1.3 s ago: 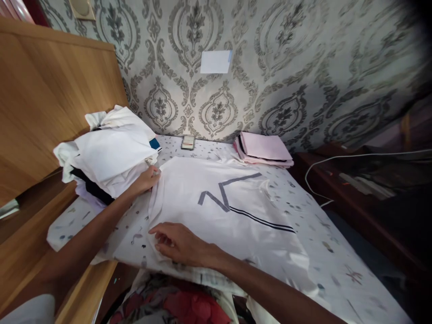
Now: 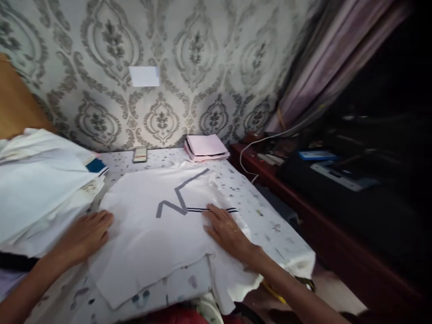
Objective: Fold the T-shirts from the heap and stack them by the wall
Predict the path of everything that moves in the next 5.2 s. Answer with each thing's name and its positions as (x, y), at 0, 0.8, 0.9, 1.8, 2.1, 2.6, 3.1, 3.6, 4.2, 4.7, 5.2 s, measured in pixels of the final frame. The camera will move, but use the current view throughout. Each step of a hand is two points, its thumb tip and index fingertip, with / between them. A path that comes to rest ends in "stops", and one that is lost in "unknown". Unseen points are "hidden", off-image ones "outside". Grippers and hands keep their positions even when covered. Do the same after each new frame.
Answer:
white T-shirt with dark striped design: (175, 221) (181, 220) (182, 220) (194, 226) (190, 223) (181, 212) (179, 214) (182, 211) (184, 218) (182, 217) (181, 217)
left hand: (105, 232)/(111, 229) (223, 193)/(222, 196) (234, 196)/(229, 199) (239, 201)/(239, 199) (237, 208)/(239, 204) (202, 168)/(204, 169) (186, 155)/(185, 154) (186, 145)/(185, 146) (188, 182)/(190, 182) (132, 187)/(133, 190) (129, 189)/(132, 188)
right hand: (208, 227)/(203, 214) (250, 241)/(250, 236) (250, 242)/(247, 233) (264, 286)/(244, 272) (265, 281)/(267, 289) (218, 175)/(216, 171) (217, 173)/(214, 168) (200, 173)/(197, 170) (208, 170)/(203, 166) (210, 177)/(201, 176) (211, 190)/(204, 189)

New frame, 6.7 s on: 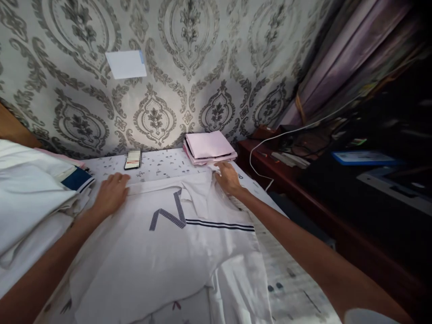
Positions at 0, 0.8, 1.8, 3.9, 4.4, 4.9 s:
white T-shirt with dark striped design: (175, 229) (176, 236) (179, 229) (166, 223) (167, 218) (170, 217)
left hand: (131, 188)/(134, 183) (162, 203)/(166, 201) (150, 193)/(147, 183) (98, 239)/(102, 233) (111, 218)/(117, 211) (185, 193)/(181, 194)
right hand: (215, 173)/(211, 167) (203, 191)/(199, 184) (198, 180)/(199, 173) (229, 210)/(229, 203) (233, 208)/(229, 201) (209, 188)/(207, 188)

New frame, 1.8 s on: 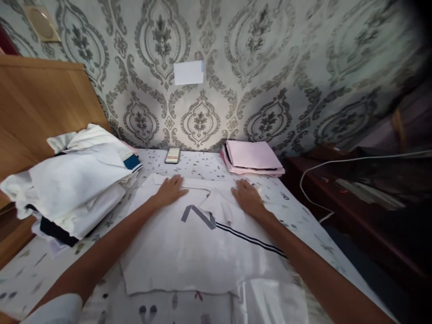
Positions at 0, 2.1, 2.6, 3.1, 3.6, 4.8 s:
white T-shirt with dark striped design: (206, 229) (199, 219) (200, 215) (201, 215) (198, 211) (199, 214)
left hand: (186, 188)/(183, 178) (145, 213)/(146, 209) (156, 199)/(159, 195) (221, 197)/(217, 197) (207, 195)/(208, 194) (236, 211)/(238, 200)
right hand: (234, 188)/(236, 181) (268, 227)/(269, 220) (273, 227)/(269, 219) (245, 198)/(243, 198) (255, 192)/(250, 189) (293, 249)/(296, 256)

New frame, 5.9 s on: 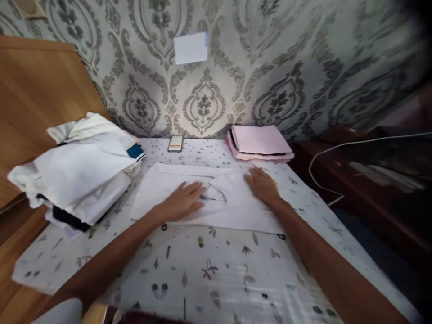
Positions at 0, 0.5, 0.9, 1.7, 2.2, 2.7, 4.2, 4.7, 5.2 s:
white T-shirt with dark striped design: (206, 198) (211, 197) (211, 193) (201, 196) (204, 193) (204, 194) (225, 202) (226, 198) (225, 195)
left hand: (202, 202)/(206, 189) (162, 176)/(165, 167) (166, 186)/(168, 180) (158, 202)/(159, 193) (137, 206)/(137, 195) (138, 208)/(134, 209) (191, 173)/(194, 171) (193, 162)/(188, 163) (187, 158)/(185, 160)
right hand: (248, 175)/(249, 170) (185, 186)/(179, 178) (169, 170)/(166, 173) (165, 196)/(167, 198) (167, 176)/(165, 172) (160, 173)/(155, 169) (209, 171)/(201, 165) (196, 180)/(203, 170) (198, 180)/(201, 171)

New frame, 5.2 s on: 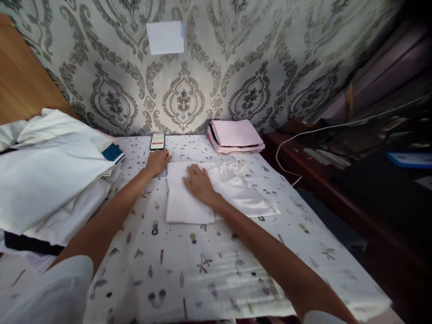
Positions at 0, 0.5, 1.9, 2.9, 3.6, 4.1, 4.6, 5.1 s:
white T-shirt with dark striped design: (211, 189) (212, 192) (211, 195) (215, 203) (224, 197) (246, 197) (248, 199) (236, 196)
left hand: (171, 157)/(170, 159) (166, 222)/(165, 221) (165, 165)/(169, 157) (167, 198)/(170, 196) (179, 162)/(174, 159) (251, 157)/(247, 155) (252, 159)/(248, 155) (248, 189)/(248, 189)
right hand: (185, 177)/(187, 168) (186, 219)/(179, 219) (171, 231)/(164, 226) (189, 284)/(189, 284) (191, 224)/(186, 222) (283, 213)/(290, 219) (291, 217)/(292, 219) (237, 165)/(229, 161)

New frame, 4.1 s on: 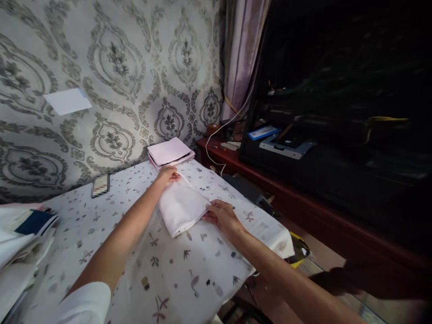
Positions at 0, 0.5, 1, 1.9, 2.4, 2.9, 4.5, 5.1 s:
left hand: (179, 168)/(176, 168) (179, 170)/(176, 168) (183, 196)/(185, 195) (156, 184)/(155, 186) (182, 223)/(179, 222) (175, 230)/(178, 229) (169, 204)/(172, 204) (166, 201)/(169, 201)
right hand: (202, 204)/(209, 206) (210, 204)/(213, 205) (173, 178)/(168, 177) (175, 182)/(172, 178) (191, 198)/(185, 197) (176, 196)/(172, 191) (165, 233)/(168, 232) (175, 223)/(174, 228)

